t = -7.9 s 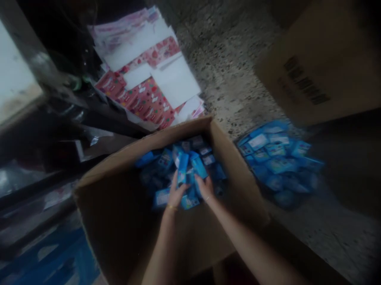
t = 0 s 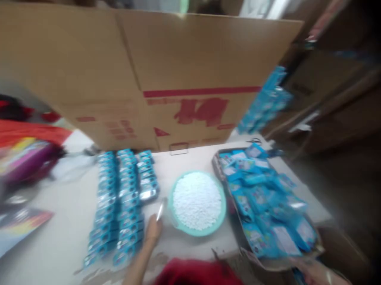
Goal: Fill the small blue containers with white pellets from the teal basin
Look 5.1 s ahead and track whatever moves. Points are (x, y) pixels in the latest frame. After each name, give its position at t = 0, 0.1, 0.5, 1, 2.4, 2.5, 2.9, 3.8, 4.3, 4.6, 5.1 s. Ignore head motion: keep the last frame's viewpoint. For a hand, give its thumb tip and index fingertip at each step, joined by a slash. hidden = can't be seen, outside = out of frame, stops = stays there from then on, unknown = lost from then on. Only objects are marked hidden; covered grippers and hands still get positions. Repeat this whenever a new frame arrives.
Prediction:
narrow metal scoop: (160, 211) (164, 208) (173, 215) (182, 219) (208, 205) (210, 205) (213, 198) (203, 203) (219, 202) (188, 200) (200, 205)
small blue container: hidden hidden hidden (262, 232) (221, 203) (220, 204) (222, 205) (227, 199) (220, 203) (229, 198) (231, 196)
left hand: (161, 220)/(162, 217) (164, 216)/(162, 215) (177, 227)/(171, 225) (179, 230)/(177, 225) (205, 209)/(202, 205) (207, 209)/(202, 206) (204, 203)/(201, 203) (199, 208)/(198, 203) (214, 204)/(212, 207) (183, 206)/(181, 205) (198, 207)/(197, 203)

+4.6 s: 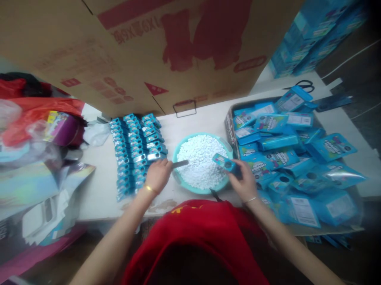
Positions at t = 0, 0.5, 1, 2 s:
narrow metal scoop: (180, 164) (197, 168) (203, 165) (197, 167)
small blue container: (225, 163) (230, 161) (216, 164) (228, 160)
left hand: (174, 169)/(173, 168) (194, 170)/(195, 166) (194, 170)/(192, 168) (194, 168)/(194, 165)
right hand: (229, 172)/(230, 162) (231, 169)/(238, 160) (224, 173)/(219, 162) (230, 168)/(236, 158)

